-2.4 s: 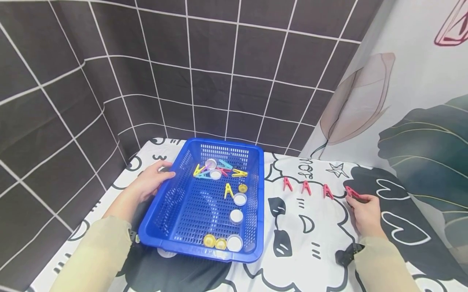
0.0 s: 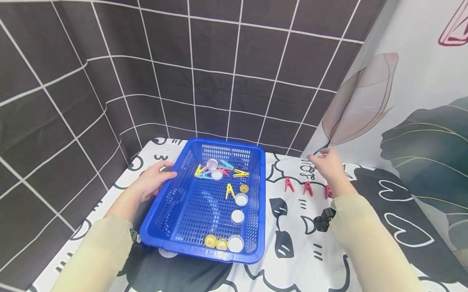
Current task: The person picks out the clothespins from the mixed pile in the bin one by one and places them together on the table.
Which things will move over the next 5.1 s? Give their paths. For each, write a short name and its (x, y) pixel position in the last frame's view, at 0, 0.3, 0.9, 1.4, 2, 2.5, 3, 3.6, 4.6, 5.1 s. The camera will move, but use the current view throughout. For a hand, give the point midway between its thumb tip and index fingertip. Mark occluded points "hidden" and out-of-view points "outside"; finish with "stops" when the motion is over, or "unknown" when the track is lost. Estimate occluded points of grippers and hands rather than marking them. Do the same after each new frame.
yellow clothespin: (230, 191) (230, 191) (230, 191) (230, 191) (230, 191) (230, 191) hidden hidden (211, 178) (232, 170)
right hand: (319, 153) (296, 148) (262, 149) (250, 151) (232, 162) (228, 183) (226, 198) (212, 198) (210, 181) (230, 173)

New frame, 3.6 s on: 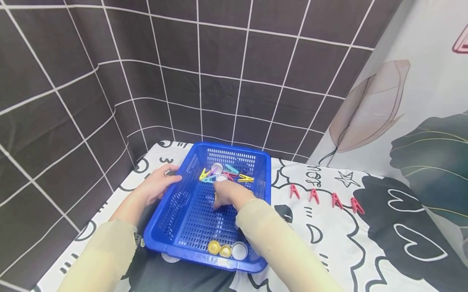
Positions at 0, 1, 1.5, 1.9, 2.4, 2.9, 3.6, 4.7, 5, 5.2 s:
yellow clothespin: hidden (216, 182) (237, 174) (256, 176) (281, 176) (294, 187) (297, 203) (296, 207) stops
right hand: (216, 202) (215, 185) (235, 177) (253, 177) (279, 178) (293, 188) (296, 206) (298, 204) (296, 193) (292, 187)

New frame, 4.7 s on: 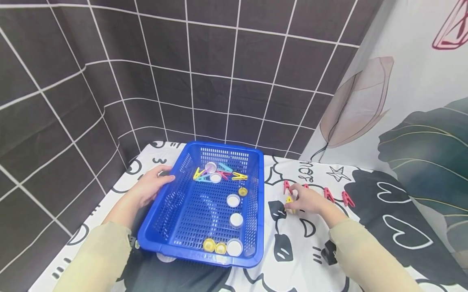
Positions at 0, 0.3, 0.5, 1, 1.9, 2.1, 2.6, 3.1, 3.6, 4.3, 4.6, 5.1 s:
right hand: (291, 199) (289, 189) (285, 183) (274, 170) (249, 153) (246, 152) (235, 151) (230, 154) (222, 159) (227, 165) (229, 167) (231, 169)

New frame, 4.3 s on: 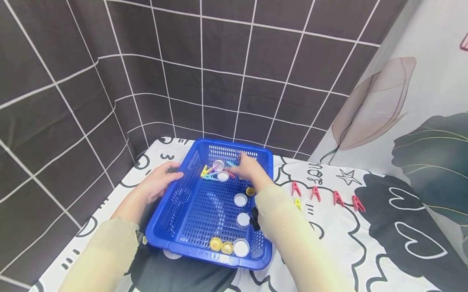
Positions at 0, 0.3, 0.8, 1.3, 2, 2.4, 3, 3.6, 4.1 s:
yellow clothespin: hidden hidden hidden hidden hidden hidden (226, 181) (224, 186) (225, 200)
right hand: (235, 164) (238, 166) (240, 168) (238, 172) (234, 177) (226, 182) (228, 181) (225, 185) (216, 195)

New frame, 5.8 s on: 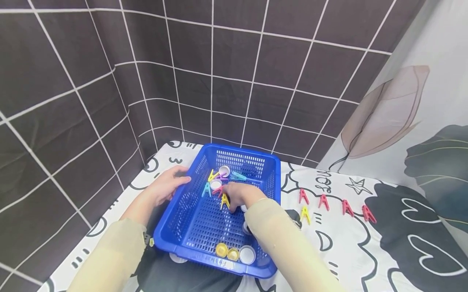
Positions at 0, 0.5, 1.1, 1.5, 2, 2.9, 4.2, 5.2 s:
yellow clothespin: (224, 200) (223, 200) (228, 183) (251, 167) (296, 167) (325, 207) (324, 218) (322, 219)
right hand: (229, 203) (227, 203) (232, 186) (255, 170) (300, 170) (329, 213) (330, 220) (299, 175)

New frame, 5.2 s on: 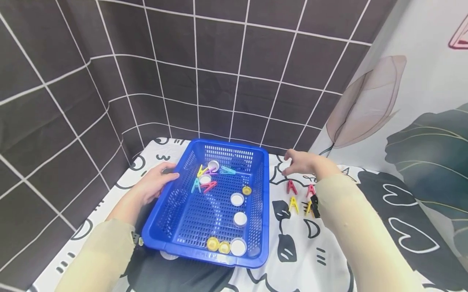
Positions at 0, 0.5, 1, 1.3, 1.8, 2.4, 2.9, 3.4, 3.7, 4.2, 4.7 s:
right hand: (286, 167) (263, 161) (246, 160) (230, 160) (216, 164) (207, 170) (203, 178) stops

